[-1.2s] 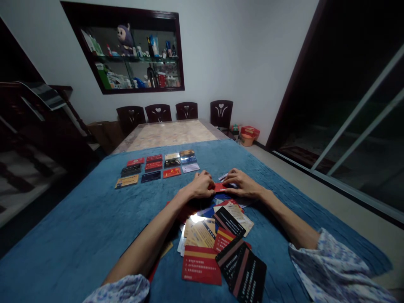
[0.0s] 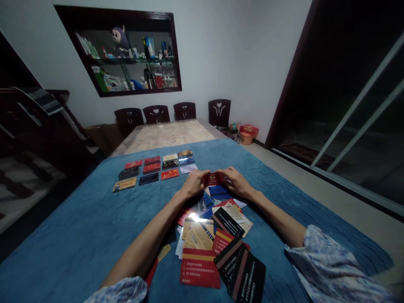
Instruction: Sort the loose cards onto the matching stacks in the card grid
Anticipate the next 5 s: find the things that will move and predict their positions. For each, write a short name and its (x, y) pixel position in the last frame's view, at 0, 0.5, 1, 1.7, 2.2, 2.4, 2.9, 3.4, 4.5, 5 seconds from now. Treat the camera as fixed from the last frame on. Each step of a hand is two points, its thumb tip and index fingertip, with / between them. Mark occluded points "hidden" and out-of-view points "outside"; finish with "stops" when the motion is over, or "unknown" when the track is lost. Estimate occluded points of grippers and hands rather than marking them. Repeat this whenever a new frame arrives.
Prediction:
red card with gold emblem: (213, 178) (212, 178) (211, 176) (209, 178) (203, 182) (200, 184) (188, 184) (171, 181) (140, 176) (133, 170)
left hand: (203, 182)/(211, 175) (203, 182)/(208, 173) (204, 184)/(206, 173) (200, 185)/(203, 179) (194, 189)/(197, 183) (190, 191)/(193, 185) (179, 192)/(182, 185) (163, 192)/(166, 187) (132, 186)/(138, 179) (126, 179)/(131, 173)
right hand: (223, 180)/(214, 173) (221, 179)/(213, 171) (218, 181)/(213, 169) (216, 183)/(212, 174) (209, 187)/(206, 177) (206, 189)/(203, 179) (195, 190)/(192, 179) (182, 189)/(178, 180) (152, 181)/(151, 175) (144, 173)/(144, 169)

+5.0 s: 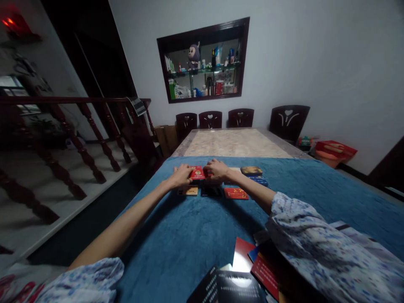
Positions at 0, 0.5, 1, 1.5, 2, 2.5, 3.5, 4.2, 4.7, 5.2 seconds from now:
red card with gold emblem: (198, 173) (194, 167) (193, 166) (193, 169) (193, 168) (193, 169) (196, 172) stops
red card with yellow stripe: (270, 274) (270, 274) (270, 274) (270, 274) (270, 274) (270, 274) (270, 274) (270, 274) (270, 274) (256, 255)
left hand: (190, 180)/(193, 175) (188, 172)/(190, 169) (188, 171)/(188, 171) (186, 173)/(189, 173) (191, 173)/(190, 173) (189, 170)/(190, 165) (203, 184)/(209, 185) (251, 233)/(254, 227) (266, 257)/(261, 237) (240, 228)/(239, 222)
right hand: (207, 180)/(206, 174) (202, 171)/(201, 167) (199, 170)/(199, 166) (200, 172)/(200, 169) (199, 172)/(199, 169) (201, 170)/(200, 167) (222, 181)/(221, 182) (254, 209)/(251, 209) (252, 217)/(248, 217) (254, 231)/(240, 229)

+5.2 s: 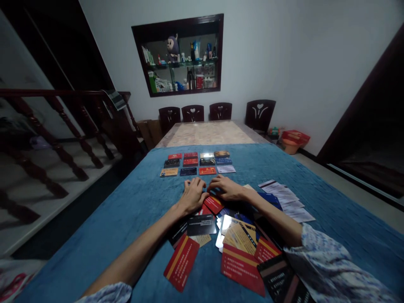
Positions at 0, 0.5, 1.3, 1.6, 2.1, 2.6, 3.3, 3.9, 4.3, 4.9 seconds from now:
red card with yellow stripe: (214, 205) (212, 205) (199, 197) (197, 196) (196, 196) (196, 196) (194, 191) stops
left hand: (206, 193)/(206, 189) (214, 208)/(209, 203) (191, 201)/(197, 199) (188, 196)/(191, 197) (195, 205)/(191, 204) (192, 206)/(190, 205) (185, 191)/(189, 191) (186, 192)/(193, 184) (186, 195)/(190, 183) (189, 197)/(190, 184)
right hand: (217, 193)/(208, 194) (215, 196)/(204, 196) (215, 192)/(205, 191) (210, 193)/(205, 192) (207, 195)/(198, 192) (204, 196)/(199, 195) (202, 185)/(199, 188) (207, 189)/(199, 182) (204, 191)/(199, 182) (205, 193)/(200, 182)

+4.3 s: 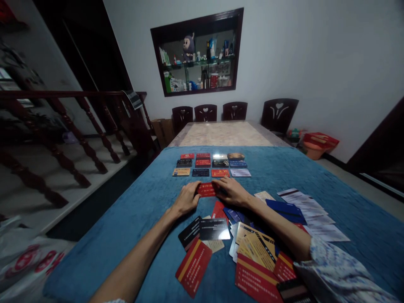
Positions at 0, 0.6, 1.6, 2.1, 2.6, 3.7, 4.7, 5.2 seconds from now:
red card with yellow stripe: (206, 189) (207, 189) (206, 181) (203, 168) (202, 161) stops
left hand: (198, 195)/(202, 184) (200, 198)/(202, 184) (199, 188)/(201, 179) (196, 175)/(198, 168) (196, 166)/(197, 162) (195, 167)/(197, 164) (196, 165)/(198, 161) (212, 173)/(215, 168)
right hand: (217, 194)/(211, 184) (218, 195)/(213, 184) (217, 188)/(214, 180) (213, 174)/(210, 169) (209, 166)/(208, 161) (208, 167)/(208, 163) (214, 165)/(213, 160) (237, 171)/(232, 166)

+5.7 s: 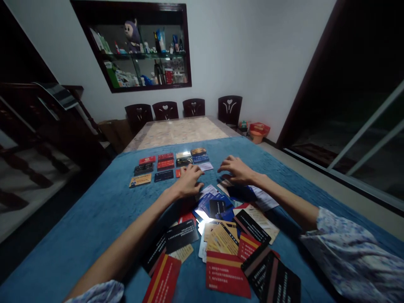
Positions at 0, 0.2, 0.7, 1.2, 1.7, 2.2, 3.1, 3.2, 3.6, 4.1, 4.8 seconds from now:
dark blue card: (239, 192) (239, 192) (239, 192) (236, 187) (231, 184) (226, 183) (225, 177) stops
left hand: (202, 185)/(205, 177) (212, 188)/(216, 181) (226, 196)/(240, 195) (227, 192)/(230, 192) (223, 186)/(225, 189) (217, 184)/(223, 187) (214, 177)/(219, 177) (213, 178)/(219, 177) (212, 180)/(219, 173) (212, 182)/(218, 172) (214, 183)/(218, 170)
right hand: (223, 177)/(217, 174) (231, 179)/(225, 177) (240, 181)/(236, 182) (239, 190)/(235, 186) (237, 189)/(231, 184) (233, 187)/(230, 185) (236, 174)/(231, 174) (235, 174)/(230, 173) (236, 180)/(227, 172) (234, 181)/(226, 170) (232, 182)/(226, 170)

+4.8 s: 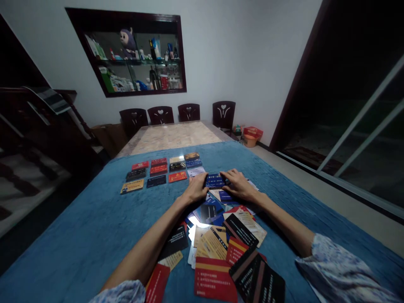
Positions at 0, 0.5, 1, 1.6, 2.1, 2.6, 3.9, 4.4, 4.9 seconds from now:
dark blue card: (215, 180) (214, 179) (205, 170) (195, 160) stops
left hand: (207, 188)/(210, 175) (206, 188)/(208, 178) (196, 179)/(199, 172) (189, 168)/(191, 161) (186, 168)/(188, 165) (187, 168)/(189, 165) (192, 169)/(194, 165) (205, 177)/(209, 173) (222, 184)/(226, 181)
right hand: (224, 187)/(218, 174) (221, 186)/(217, 175) (212, 178)/(208, 170) (203, 166)/(199, 160) (200, 166)/(196, 160) (199, 167)/(196, 161) (213, 165)/(209, 161) (229, 172)/(224, 169) (241, 178)/(237, 175)

